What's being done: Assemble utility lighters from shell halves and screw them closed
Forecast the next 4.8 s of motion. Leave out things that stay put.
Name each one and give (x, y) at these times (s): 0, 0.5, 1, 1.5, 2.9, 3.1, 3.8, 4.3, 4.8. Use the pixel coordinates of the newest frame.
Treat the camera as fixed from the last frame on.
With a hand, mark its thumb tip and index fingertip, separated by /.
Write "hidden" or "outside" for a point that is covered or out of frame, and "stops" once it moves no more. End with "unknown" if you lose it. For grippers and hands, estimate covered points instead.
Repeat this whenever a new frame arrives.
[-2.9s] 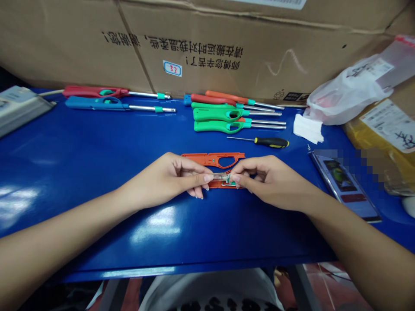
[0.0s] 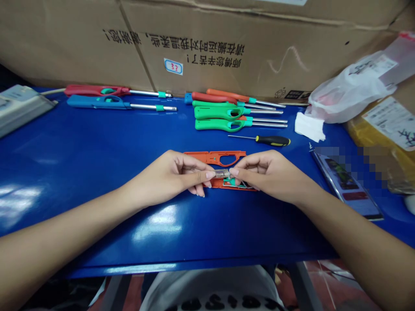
clear fuel tank with valve: (219, 174) (218, 174) (218, 174) (210, 178) stops
left hand: (216, 176)/(219, 178) (216, 177)/(219, 178) (217, 178)/(217, 181) (208, 181)/(214, 181) (203, 185)/(209, 184) (208, 183)/(213, 180) (210, 184)/(213, 184) (210, 184)/(213, 185) (208, 182)/(210, 181)
right hand: (228, 175)/(230, 180) (228, 173)/(231, 180) (230, 175)/(230, 180) (236, 184)/(224, 179) (232, 185)/(224, 179) (231, 184)/(223, 179) (229, 178)/(226, 178) (226, 178)/(226, 178) (239, 164)/(237, 170)

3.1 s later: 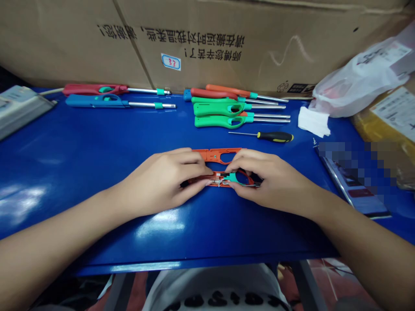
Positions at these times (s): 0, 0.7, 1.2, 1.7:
right hand: (232, 182)/(224, 177) (230, 176)/(226, 176) (227, 176)/(226, 176) (240, 162)/(238, 167)

